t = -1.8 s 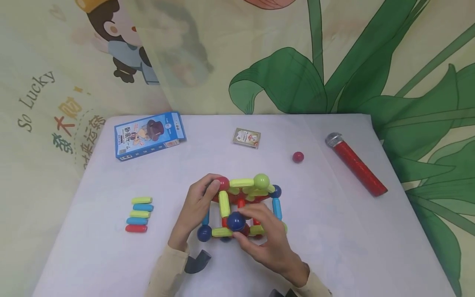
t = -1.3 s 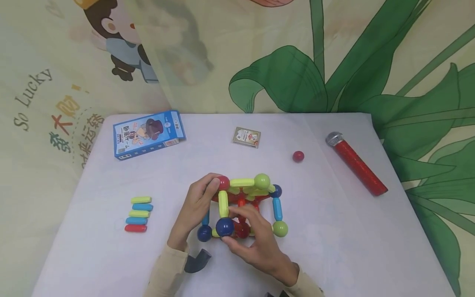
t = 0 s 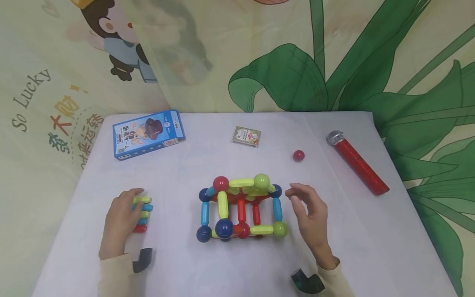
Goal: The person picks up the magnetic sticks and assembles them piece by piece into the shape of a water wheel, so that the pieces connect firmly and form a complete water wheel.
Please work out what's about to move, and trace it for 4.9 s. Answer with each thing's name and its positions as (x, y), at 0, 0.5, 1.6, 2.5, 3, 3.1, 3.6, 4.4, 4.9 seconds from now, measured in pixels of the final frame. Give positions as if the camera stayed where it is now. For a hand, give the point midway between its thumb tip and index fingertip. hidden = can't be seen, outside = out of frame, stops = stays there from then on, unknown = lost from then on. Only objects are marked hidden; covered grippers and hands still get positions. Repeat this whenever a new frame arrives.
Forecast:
lime green magnetic stick: (142, 200) (158, 180) (272, 203) (255, 226) stops
light blue magnetic stick: (146, 207) (146, 207) (146, 207) (144, 204) (168, 181) (186, 182) (254, 199) (268, 203) (267, 203)
lime green magnetic stick: (144, 214) (144, 214) (144, 214) (144, 214) (144, 214) (144, 214) (144, 214) (136, 214) (135, 212)
left hand: (141, 197) (159, 179) (201, 179) (144, 202) (167, 181) (185, 182) (242, 202) (135, 208) (135, 209)
right hand: (289, 191) (292, 189) (278, 191) (253, 225) (265, 209) (268, 200) (263, 189) (269, 184) (287, 181)

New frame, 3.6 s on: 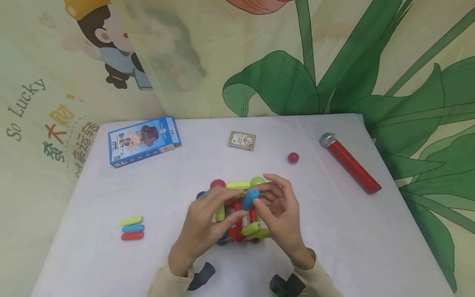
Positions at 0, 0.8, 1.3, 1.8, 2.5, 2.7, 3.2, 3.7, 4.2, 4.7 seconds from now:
red magnetic ball: (292, 158) (292, 158) (292, 158) (292, 158) (289, 161) (290, 178) (269, 224) (264, 224) stops
light blue magnetic stick: (250, 199) (264, 203) stops
lime green magnetic stick: (132, 220) (133, 220) (131, 218) (196, 194) (171, 192) (168, 195) (176, 194) (177, 195) (196, 220) (207, 233)
left hand: (239, 202) (132, 214) (132, 215) (194, 193) (171, 189) (168, 192) (174, 189) (174, 190) (195, 217) (212, 231)
right hand: (259, 189) (265, 186) (282, 182) (286, 187) (286, 161) (289, 176) (272, 219) (262, 216) (281, 203) (286, 199)

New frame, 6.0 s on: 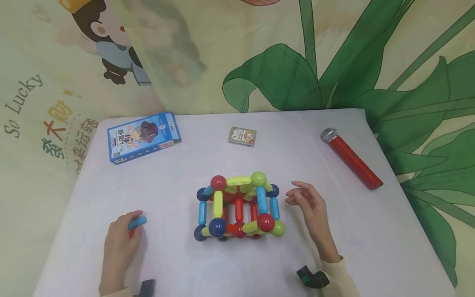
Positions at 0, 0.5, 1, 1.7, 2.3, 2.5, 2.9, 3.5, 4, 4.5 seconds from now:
light blue magnetic stick: (137, 223) (205, 215) (244, 226) (244, 226) (239, 225) stops
red magnetic stick: (131, 233) (131, 233) (131, 233) (131, 233) (133, 242) (138, 235) (137, 230) (238, 208) (276, 202) (275, 224)
left hand: (138, 220) (205, 213) (246, 229) (247, 230) (139, 233) (139, 230) (138, 226) (231, 200) (189, 182) (241, 212)
right hand: (292, 189) (289, 189) (277, 209) (266, 217) (288, 197) (291, 196) (293, 193) (241, 208) (270, 201) (271, 224)

